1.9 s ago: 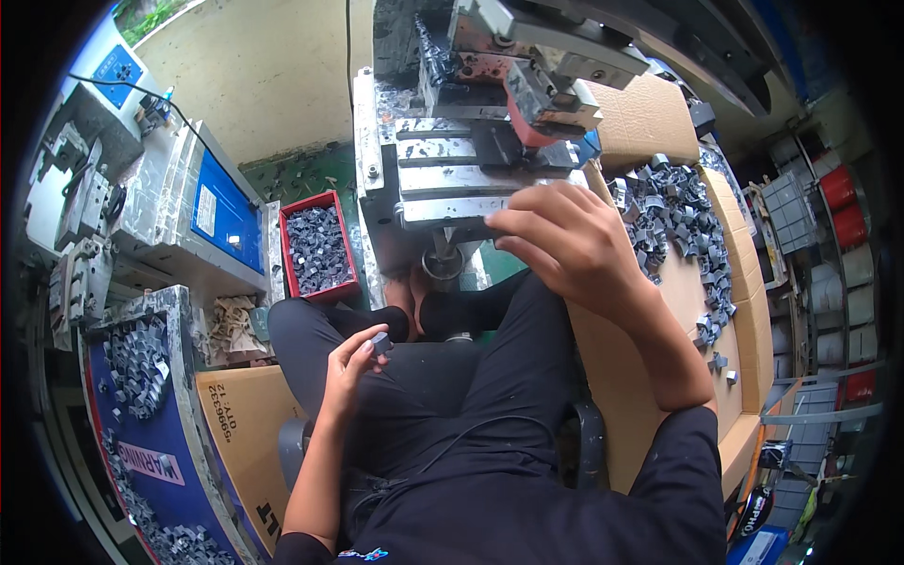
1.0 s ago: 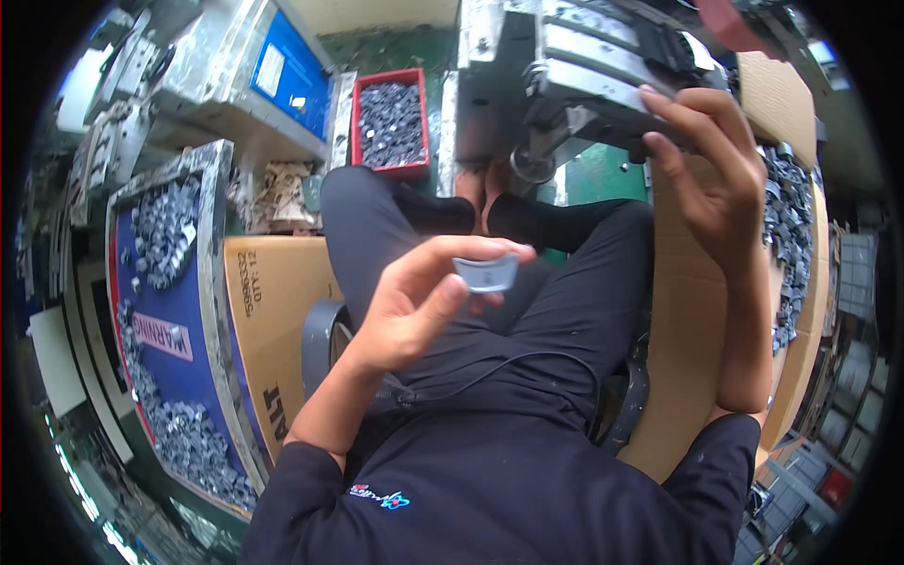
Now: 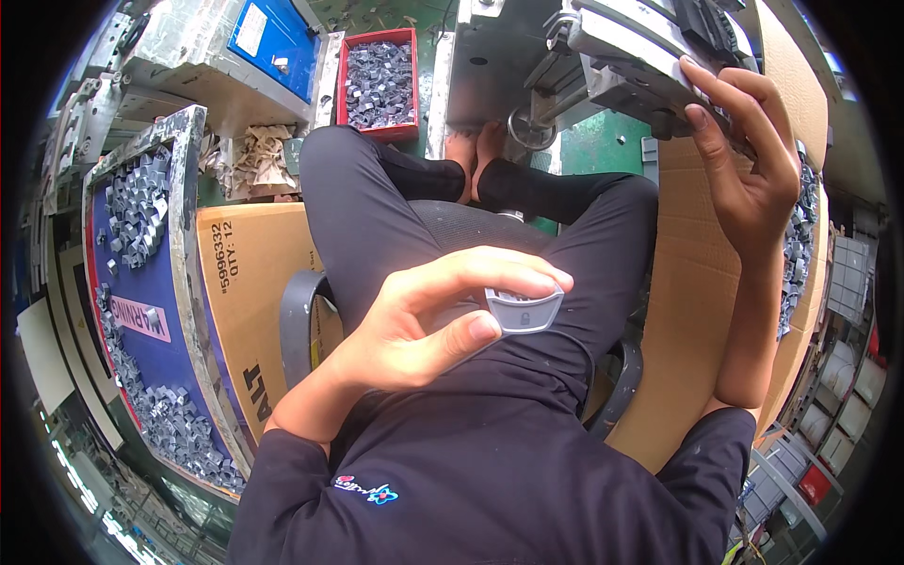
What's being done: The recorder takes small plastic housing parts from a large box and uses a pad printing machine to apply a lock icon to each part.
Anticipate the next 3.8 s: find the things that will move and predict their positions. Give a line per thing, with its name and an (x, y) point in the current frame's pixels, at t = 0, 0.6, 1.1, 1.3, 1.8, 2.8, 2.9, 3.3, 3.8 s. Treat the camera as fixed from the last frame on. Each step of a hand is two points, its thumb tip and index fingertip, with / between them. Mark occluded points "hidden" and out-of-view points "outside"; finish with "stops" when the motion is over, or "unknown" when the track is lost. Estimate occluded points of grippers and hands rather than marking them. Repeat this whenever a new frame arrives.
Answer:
grey plastic housing part: (524, 311) (425, 109) hidden hidden hidden hidden hidden hidden hidden
grey plastic housing part: (748, 39) (748, 39) (748, 39) (748, 39) (748, 39) (731, 31) (729, 31) (723, 28) (585, 224)
grey plastic housing part: hidden hidden hidden hidden hidden (807, 143) (803, 139) (778, 98) (736, 44)
left hand: (504, 338)/(543, 285) (399, 109)/(422, 102) (430, 121)/(438, 119) (401, 102)/(415, 106) outside (710, 54)/outside (710, 51)/outside (714, 48)/outside (554, 262)/(607, 156)
right hand: (691, 111)/(689, 71) (686, 117)/(691, 80) (699, 128)/(702, 98) (775, 141)/(772, 129) (775, 190)/(777, 175) (800, 168)/(815, 148) (799, 167)/(811, 143) (784, 134)/(790, 107) (746, 73)/(749, 45)

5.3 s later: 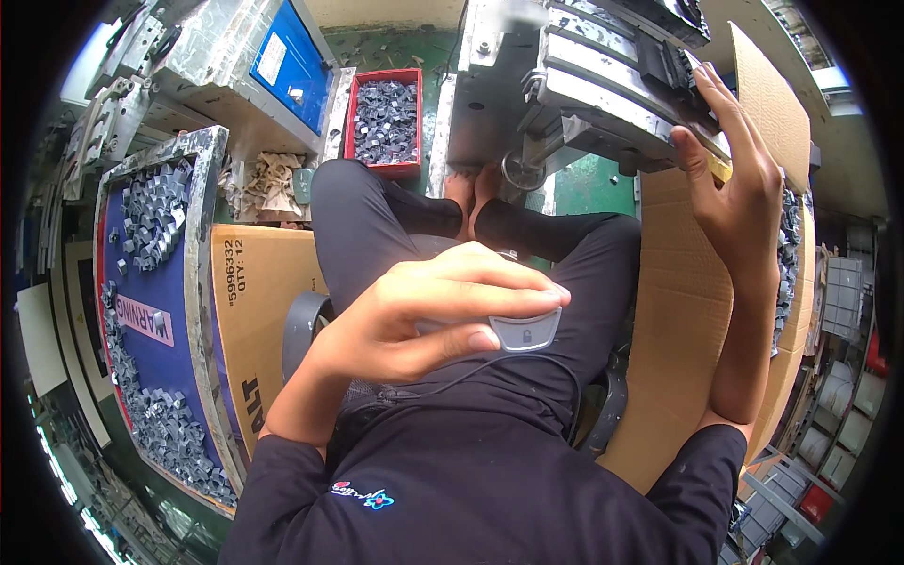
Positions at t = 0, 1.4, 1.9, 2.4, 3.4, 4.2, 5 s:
grey plastic housing part: (525, 328) (525, 321) (527, 320) (509, 282) hidden hidden hidden
grey plastic housing part: (692, 73) (692, 73) (692, 73) (692, 73) (692, 73) (692, 73) (620, 38)
left hand: (503, 360)/(543, 303) (499, 335)/(546, 295) (499, 336)/(545, 295) (483, 315)/(507, 210) (370, 149)/(358, 128) (661, 83)/(658, 25) (598, 66)/(582, 11)
right hand: (676, 129)/(699, 79) (652, 154)/(701, 96) (655, 153)/(705, 94) (660, 193)/(663, 180) (698, 218)/(705, 206) (742, 211)/(746, 201) (699, 65)/(691, 47)

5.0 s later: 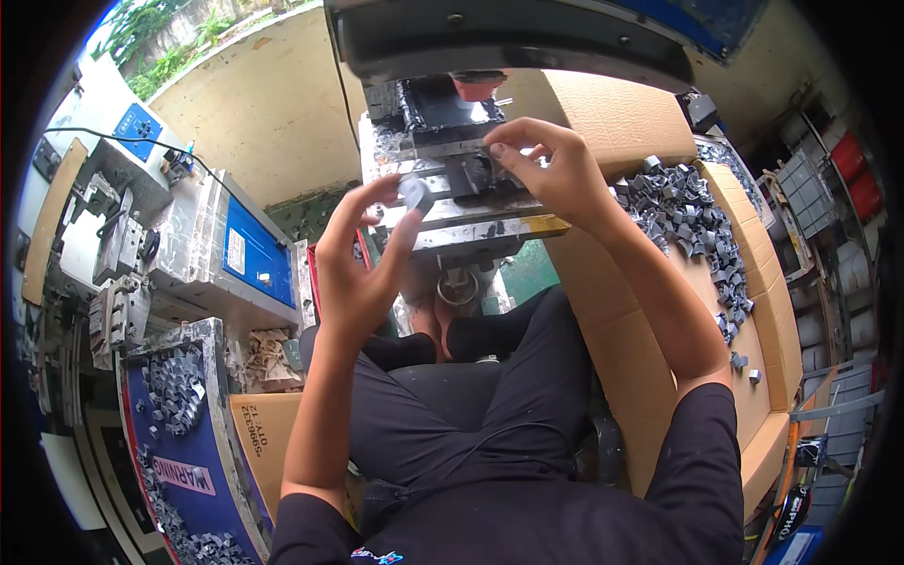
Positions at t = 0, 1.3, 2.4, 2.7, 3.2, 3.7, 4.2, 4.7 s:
grey plastic housing part: (415, 194) (374, 401) hidden hidden hidden hidden hidden hidden
grey plastic housing part: (490, 150) (585, 167) (575, 168) (534, 180) (490, 164) stops
left hand: (415, 219)/(394, 182) (362, 418)/(385, 372) (369, 341)/(363, 332) (367, 343)/(362, 338) (366, 343)/(362, 338) (348, 288)/(353, 281) (483, 191)/(454, 156) (485, 190)/(464, 157)
right hand: (500, 151)/(492, 139) (607, 167)/(599, 147) (595, 181)/(587, 153) (541, 196)/(539, 170) (504, 179)/(504, 159) (505, 199)/(506, 170) (512, 214)/(512, 179) (514, 220)/(515, 186)

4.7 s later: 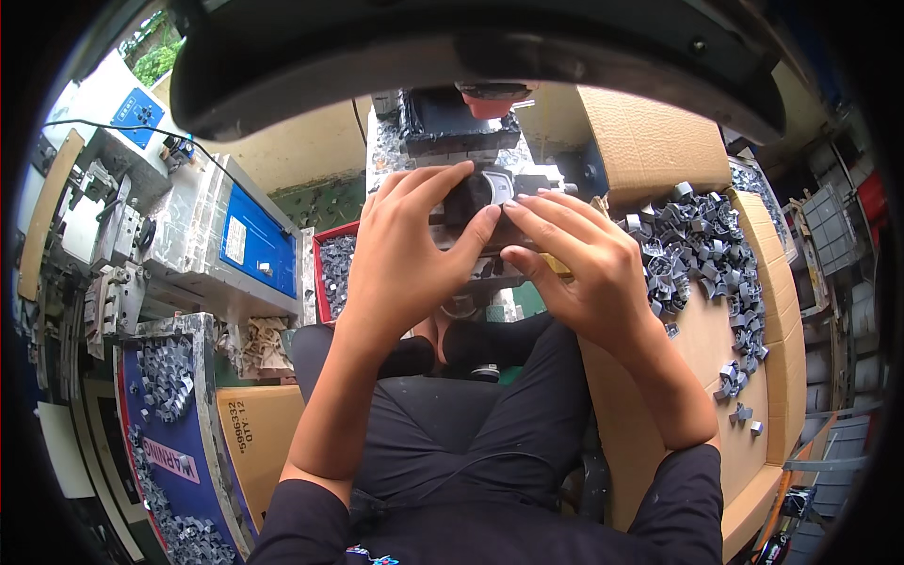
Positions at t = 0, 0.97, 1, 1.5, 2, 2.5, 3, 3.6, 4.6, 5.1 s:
grey plastic housing part: (499, 188) (499, 188) (499, 188) (494, 187) (501, 198) (402, 424) (354, 435) hidden hidden hidden
left hand: (485, 214)/(465, 172) (496, 213)/(469, 176) (496, 211)/(469, 174) (493, 209)/(467, 169) (496, 205)/(466, 171) (397, 451)/(400, 384) (347, 459)/(378, 400) (358, 343)/(349, 337) stops
right hand: (515, 253)/(522, 212) (536, 255)/(531, 207) (536, 252)/(531, 204) (530, 249)/(525, 203) (547, 219)/(540, 197) (559, 197)/(547, 184) (565, 193)/(552, 181) (568, 199)/(555, 186) (640, 253)/(649, 247) (639, 229)/(636, 216)

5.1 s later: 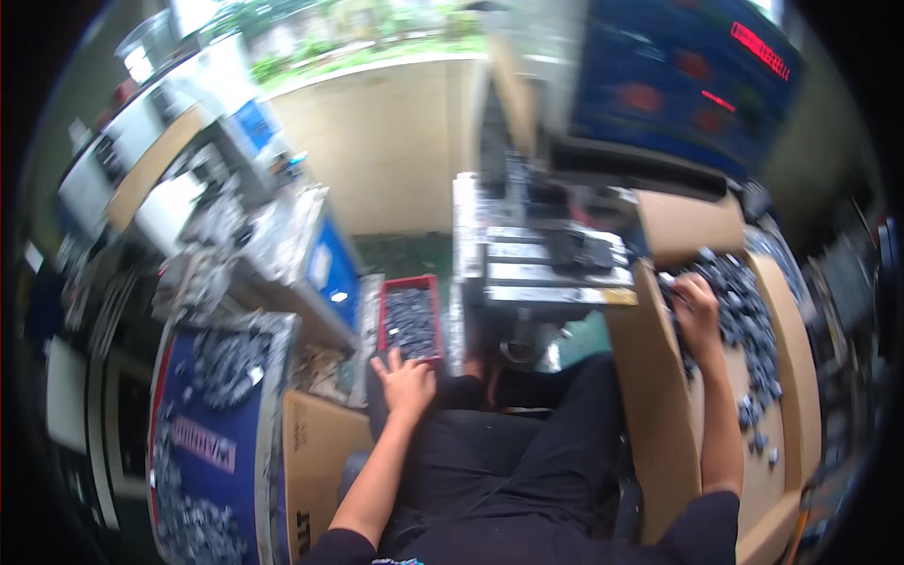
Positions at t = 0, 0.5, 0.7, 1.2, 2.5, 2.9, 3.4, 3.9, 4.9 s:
grey plastic housing part: (667, 281) hidden hidden hidden hidden hidden hidden hidden (603, 351)
left hand: (431, 373)/(428, 367) (447, 373)/(438, 368) (441, 378)/(433, 372) (350, 368)/(353, 367) (360, 338)/(373, 339) (563, 374)/(548, 372) (563, 398)/(548, 396) (559, 430)/(541, 427) (544, 427)/(532, 417)
right hand: (681, 299)/(679, 288) (548, 322)/(536, 312) (569, 337)/(558, 329) (590, 361)/(583, 359) (574, 333)/(568, 326) (556, 343)/(548, 334) (557, 344)/(550, 333) (623, 349)/(616, 343) (610, 386)/(610, 353)

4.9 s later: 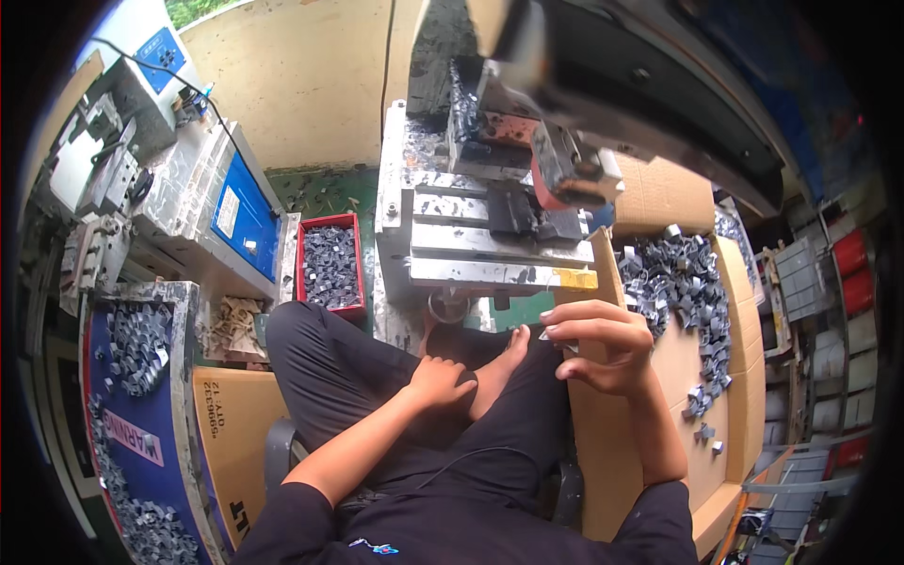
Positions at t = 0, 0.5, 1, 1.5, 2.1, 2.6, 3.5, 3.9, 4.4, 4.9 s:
grey plastic housing part: (548, 335) (589, 293) (579, 228) (552, 211) (546, 202) (546, 208) (543, 207) (543, 207) (543, 207) hidden
left hand: (473, 385)/(459, 372) (475, 385)/(459, 373) (473, 388)/(458, 378) (470, 389)/(459, 373) (451, 380)/(439, 365) (452, 372)/(444, 359) (460, 368)/(454, 355) stops
right hand: (552, 372)/(554, 333) (602, 306)/(595, 278) (588, 254)/(588, 227) (577, 233)/(573, 210) (561, 235)/(560, 216) (551, 236)/(561, 195) (540, 231)/(550, 187) (549, 229)/(558, 211) (547, 228)/(554, 225) (557, 230)/(559, 213)

